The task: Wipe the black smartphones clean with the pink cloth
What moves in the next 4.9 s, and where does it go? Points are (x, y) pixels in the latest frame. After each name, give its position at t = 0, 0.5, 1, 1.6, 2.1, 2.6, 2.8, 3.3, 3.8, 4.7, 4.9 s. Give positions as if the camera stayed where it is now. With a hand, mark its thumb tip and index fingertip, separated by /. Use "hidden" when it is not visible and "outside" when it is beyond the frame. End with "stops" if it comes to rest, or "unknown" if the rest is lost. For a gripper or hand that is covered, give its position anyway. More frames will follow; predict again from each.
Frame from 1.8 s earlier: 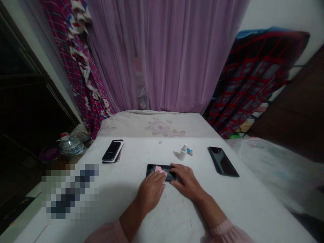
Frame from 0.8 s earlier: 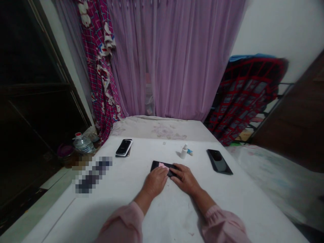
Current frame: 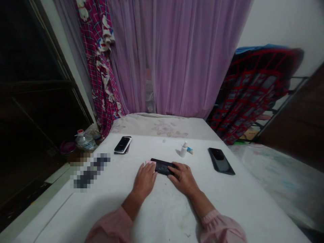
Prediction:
pink cloth: (150, 165) (152, 165) (155, 162) (165, 162) (163, 166) (164, 165) (164, 162) (151, 162) (150, 158) (165, 163) (166, 166)
left hand: (156, 171)/(157, 164) (157, 174)/(160, 167) (160, 171)/(162, 163) (169, 172)/(172, 166) (165, 178)/(169, 170) (167, 175)/(170, 169) (169, 171)/(171, 165) (154, 171)/(157, 165) (154, 164)/(156, 160) (168, 173)/(172, 168) (167, 178)/(172, 172)
right hand: (170, 175)/(168, 167) (169, 175)/(168, 168) (169, 177)/(169, 170) (169, 176)/(175, 177) stops

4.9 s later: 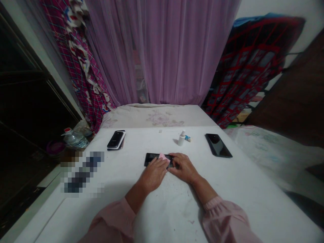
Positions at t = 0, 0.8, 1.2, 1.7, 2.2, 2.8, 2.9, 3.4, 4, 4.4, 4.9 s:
pink cloth: (164, 158) (149, 161) (146, 159) (146, 152) (156, 151) (162, 156) (162, 158) (153, 161) (146, 157) (145, 152) (151, 153)
left hand: (166, 169)/(171, 163) (150, 173)/(155, 164) (148, 167)/(152, 159) (151, 158)/(153, 153) (161, 159)/(164, 154) (165, 166)/(169, 159) (165, 169)/(169, 162) (155, 171)/(160, 164) (149, 166)/(153, 157) (149, 159)/(152, 153) (156, 162)/(159, 155)

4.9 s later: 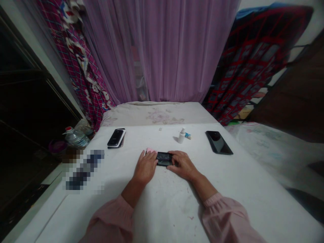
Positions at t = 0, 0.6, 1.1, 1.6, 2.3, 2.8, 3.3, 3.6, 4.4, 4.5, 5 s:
pink cloth: (151, 151) (160, 152) (159, 158) (153, 161) (144, 158) (144, 152) (152, 151) (159, 152) (162, 160) (162, 160) (154, 161)
left hand: (156, 159)/(159, 153) (166, 161)/(168, 154) (163, 169)/(166, 161) (155, 172)/(160, 163) (147, 166)/(151, 159) (147, 158)/(151, 153) (158, 158)/(160, 153) (164, 160)/(167, 154) (165, 172)/(170, 164) (165, 173)/(170, 165) (156, 173)/(161, 165)

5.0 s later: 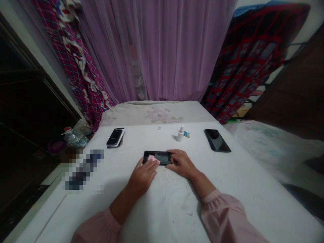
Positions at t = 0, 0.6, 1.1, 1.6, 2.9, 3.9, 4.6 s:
pink cloth: (153, 159) (145, 160) (145, 153) (146, 150) (158, 156) (149, 160) (145, 156)
left hand: (155, 172)/(160, 163) (146, 169)/(151, 161) (148, 159)/(151, 153) (151, 157)/(153, 151) (163, 166)/(165, 159) (151, 170)/(156, 162) (148, 163)/(152, 157)

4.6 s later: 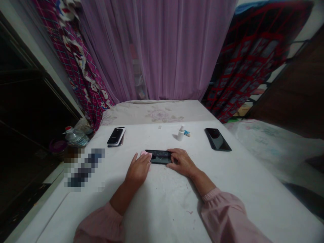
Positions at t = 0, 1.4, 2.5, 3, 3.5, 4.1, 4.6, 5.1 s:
pink cloth: (146, 155) (157, 150) (160, 156) (160, 158) (154, 159) (146, 159) (144, 155) (144, 149)
left hand: (149, 162)/(152, 156) (162, 158)/(165, 153) (164, 168)/(167, 160) (164, 172)/(167, 162) (157, 171)/(161, 162) (148, 170)/(153, 161) (147, 163)/(151, 156) (148, 157)/(151, 152)

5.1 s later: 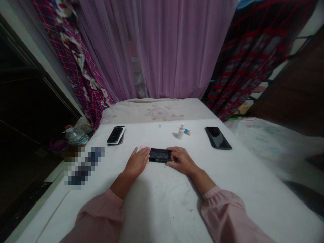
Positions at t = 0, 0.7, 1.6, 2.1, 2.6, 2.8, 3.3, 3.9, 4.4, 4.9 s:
pink cloth: (144, 148) (149, 147) (159, 149) (161, 152) (160, 155) (159, 156) (155, 157) (148, 158) (145, 156) (145, 149)
left hand: (147, 155)/(151, 150) (154, 154)/(157, 149) (164, 158)/(167, 152) (164, 164)/(167, 156) (164, 168)/(167, 160) (163, 170)/(167, 161) (158, 171)/(162, 161) (149, 170)/(155, 160) (147, 166)/(151, 157) (149, 156)/(151, 150)

